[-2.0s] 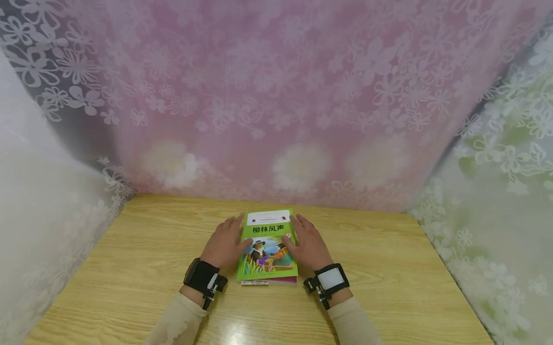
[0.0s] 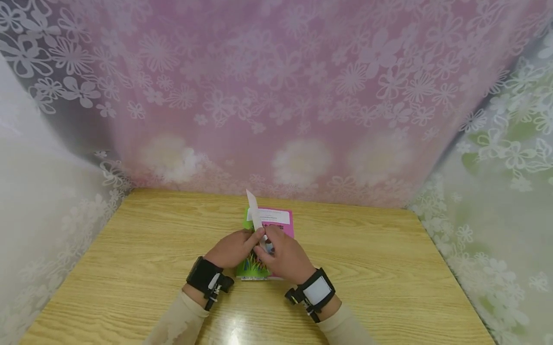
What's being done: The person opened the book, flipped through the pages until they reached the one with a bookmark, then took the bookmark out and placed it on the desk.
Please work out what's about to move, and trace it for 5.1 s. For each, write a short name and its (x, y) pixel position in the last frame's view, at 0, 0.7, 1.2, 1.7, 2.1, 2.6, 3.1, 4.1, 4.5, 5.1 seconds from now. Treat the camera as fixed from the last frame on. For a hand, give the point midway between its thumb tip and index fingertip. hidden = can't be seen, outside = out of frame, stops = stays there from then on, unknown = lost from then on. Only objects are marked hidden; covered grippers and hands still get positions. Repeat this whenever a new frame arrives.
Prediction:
green illustrated paperback book: (265, 241) (264, 242) (249, 238) (247, 233) (244, 238) stops
left hand: (268, 236) (248, 217) (248, 236) (271, 247) (281, 255) (280, 256) (276, 246) (270, 237) (256, 219) (244, 240)
right hand: (262, 245) (269, 251) (269, 251) (272, 248) (288, 233) (283, 230) (294, 227) (281, 248) stops

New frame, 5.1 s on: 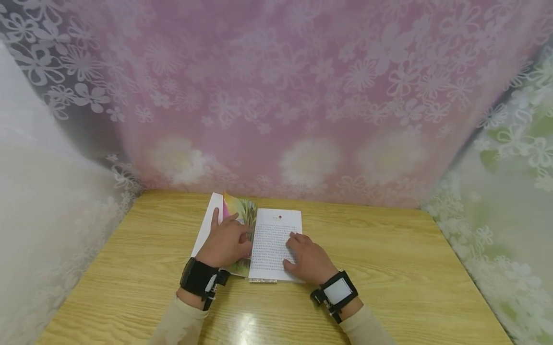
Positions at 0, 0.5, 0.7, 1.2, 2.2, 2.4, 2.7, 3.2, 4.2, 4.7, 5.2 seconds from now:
left hand: (251, 243) (259, 250) (254, 250) (253, 243) (258, 240) (259, 240) (259, 242) (253, 240) (241, 214) (253, 228) (255, 237)
right hand: (289, 252) (288, 252) (289, 252) (289, 251) (291, 248) (289, 252) (284, 252) (296, 252) (239, 269) (239, 275) (283, 243)

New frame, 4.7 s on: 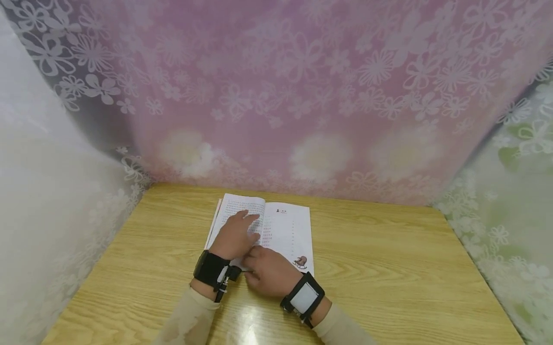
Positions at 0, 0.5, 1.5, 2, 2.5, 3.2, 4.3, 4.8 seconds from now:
left hand: (262, 223) (263, 232) (271, 230) (267, 231) (259, 221) (261, 219) (262, 237) (267, 239)
right hand: (248, 270) (292, 238) (292, 240) (294, 234) (293, 242) stops

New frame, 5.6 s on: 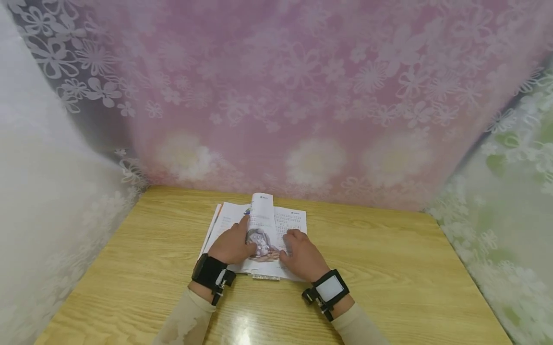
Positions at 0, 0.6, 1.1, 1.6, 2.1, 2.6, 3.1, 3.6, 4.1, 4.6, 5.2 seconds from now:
left hand: (255, 229) (253, 228) (235, 220) (242, 224) (255, 236) (256, 235) (264, 235) (271, 239) (260, 225) (263, 228) (262, 220)
right hand: (286, 243) (265, 262) (286, 249) (287, 247) (287, 247) (288, 247) (292, 241) (285, 238) (286, 237) (280, 244) (258, 270)

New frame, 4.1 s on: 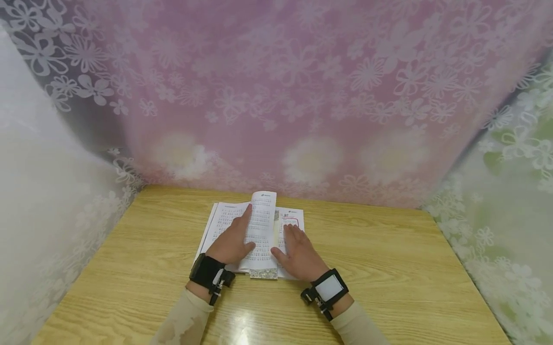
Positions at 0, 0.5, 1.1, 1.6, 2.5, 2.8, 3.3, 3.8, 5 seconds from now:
left hand: (257, 224) (260, 228) (259, 220) (254, 235) (258, 237) stops
right hand: (284, 236) (277, 243) (255, 270) (257, 267) (264, 265) (265, 265) (265, 265) (265, 265) (293, 240)

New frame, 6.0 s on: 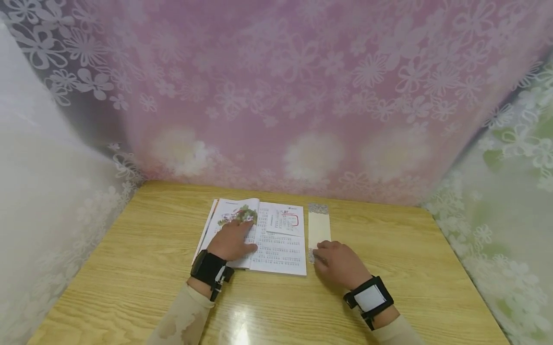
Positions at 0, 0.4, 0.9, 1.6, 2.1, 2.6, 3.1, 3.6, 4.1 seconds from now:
green illustrated paperback book: (254, 236) (254, 235) (254, 235) (256, 234) (255, 233) (276, 234) (279, 240) (274, 238) (273, 238)
left hand: (259, 234) (260, 234) (260, 233) (247, 224) (225, 210) (270, 220) (277, 250) stops
right hand: (318, 257) (291, 244) (284, 253) (285, 251) (285, 251) (309, 217) (294, 231) (288, 249) (285, 255)

